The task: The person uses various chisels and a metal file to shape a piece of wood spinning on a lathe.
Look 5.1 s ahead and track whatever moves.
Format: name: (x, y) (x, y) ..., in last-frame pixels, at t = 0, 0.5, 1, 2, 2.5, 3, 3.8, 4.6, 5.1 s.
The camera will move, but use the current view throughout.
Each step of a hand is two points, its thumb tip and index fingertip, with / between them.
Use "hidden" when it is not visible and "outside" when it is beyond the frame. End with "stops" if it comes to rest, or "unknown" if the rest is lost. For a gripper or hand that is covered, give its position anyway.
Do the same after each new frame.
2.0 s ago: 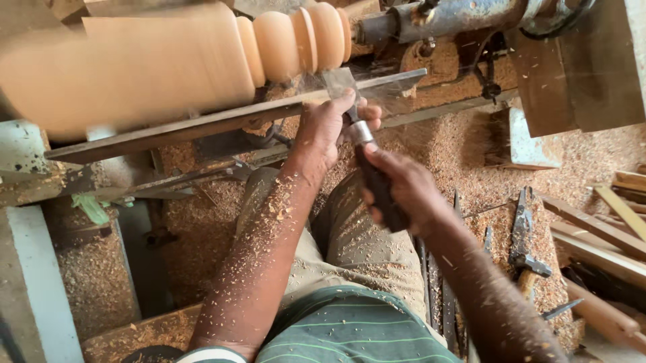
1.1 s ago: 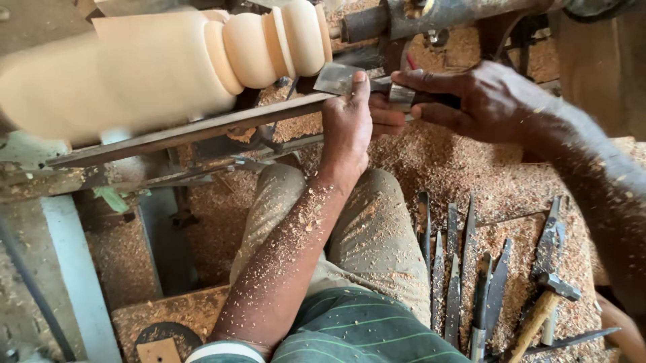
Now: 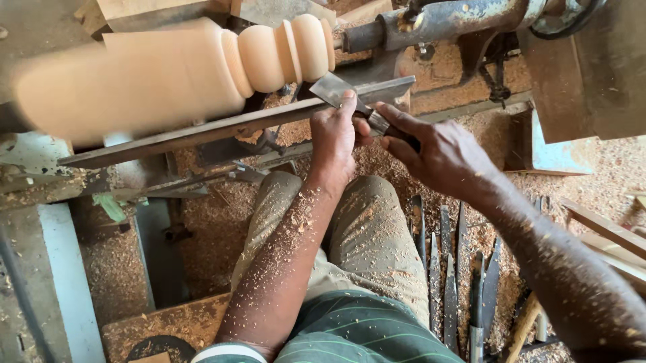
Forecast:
wide flat chisel with dark handle: (381, 123) (363, 138) (349, 148) (305, 155) (354, 147) (363, 122) (342, 135) (361, 137) (360, 138)
left hand: (350, 92)/(360, 110) (343, 89)/(350, 98) (338, 90)/(359, 104) (318, 100)/(329, 111) (341, 97)/(345, 102) (336, 93)/(351, 106) (322, 99)/(337, 111) (343, 84)/(358, 92) (337, 84)/(355, 94)
right hand: (384, 143)/(382, 102) (366, 152)/(362, 119) (343, 160)/(354, 122) (291, 168)/(310, 135) (354, 160)/(353, 116) (379, 139)/(364, 111) (354, 157)/(347, 120) (361, 150)/(368, 115) (359, 149)/(362, 115)

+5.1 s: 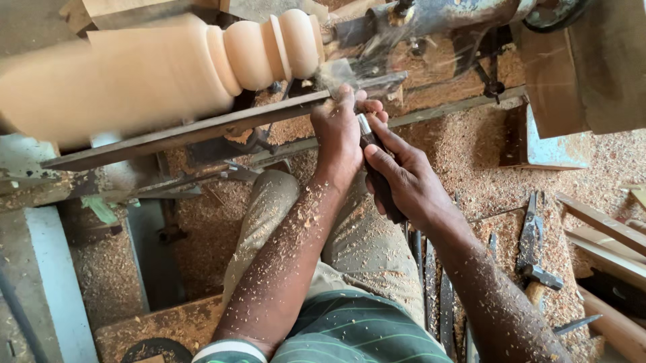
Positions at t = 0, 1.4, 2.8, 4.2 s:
wide flat chisel with dark handle: (369, 138) (513, 312) (500, 281) (500, 281)
long flat metal file with tapered tip: (447, 311) (447, 311) (385, 156) (360, 146)
left hand: (344, 85)/(361, 95) (384, 157)/(378, 147) (363, 131)/(372, 140) (277, 97)/(293, 111)
right hand: (371, 150)/(371, 115) (498, 309)/(513, 307) (402, 208)/(409, 177) (424, 194)/(409, 175)

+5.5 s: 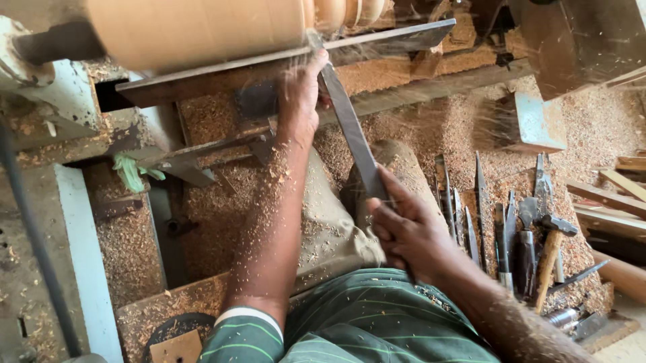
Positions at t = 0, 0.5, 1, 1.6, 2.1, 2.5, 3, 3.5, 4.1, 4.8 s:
long flat metal file with tapered tip: (357, 144) (357, 138) (325, 133) (274, 146) (321, 169) (447, 186) (408, 152) (409, 143) (394, 149) (359, 155)
left hand: (322, 53)/(321, 72) (318, 53)/(321, 72) (315, 51)/(322, 72) (303, 59)/(308, 83) (396, 73)/(404, 75) (504, 214)/(492, 205) (372, 31)/(396, 48) (358, 24)/(376, 41) (335, 32)/(367, 55) (339, 30)/(354, 43)
right hand: (375, 206)/(377, 168) (384, 199)/(381, 163) (322, 142)/(310, 155) (266, 140)/(259, 158) (308, 196)/(293, 191) (460, 184)/(441, 163) (422, 186)/(424, 142) (425, 162)/(422, 128) (409, 174)/(406, 138) (361, 177)/(370, 142)

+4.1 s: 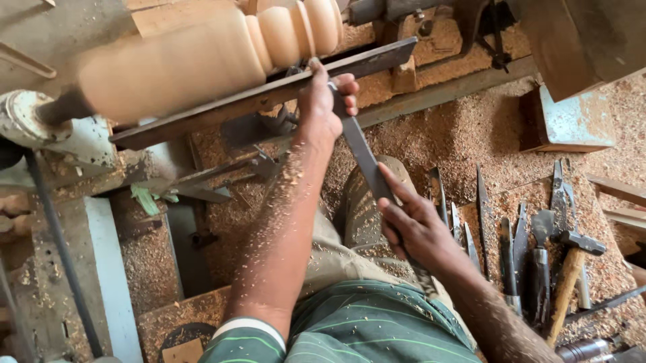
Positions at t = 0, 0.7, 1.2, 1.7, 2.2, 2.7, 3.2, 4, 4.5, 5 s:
long flat metal file with tapered tip: (372, 173) (337, 180) (335, 183) (346, 173) (368, 165) (338, 179) (335, 182) (363, 168) (364, 172) (398, 156)
left hand: (314, 61)/(347, 80) (319, 58)/(335, 68) (321, 57)/(335, 66) (316, 54)/(335, 72) (305, 53)/(334, 69) (311, 55)/(327, 67) (310, 54)/(333, 77) (313, 54)/(335, 68) (316, 59)/(325, 64) (300, 64)/(311, 66)
right hand: (380, 202)/(381, 164) (328, 206)/(343, 169) (321, 204)/(339, 170) (335, 195)/(346, 160) (365, 185)/(365, 151) (324, 201)/(337, 162) (320, 204)/(334, 167) (361, 193)/(365, 157) (368, 202)/(372, 164) (411, 174)/(393, 142)

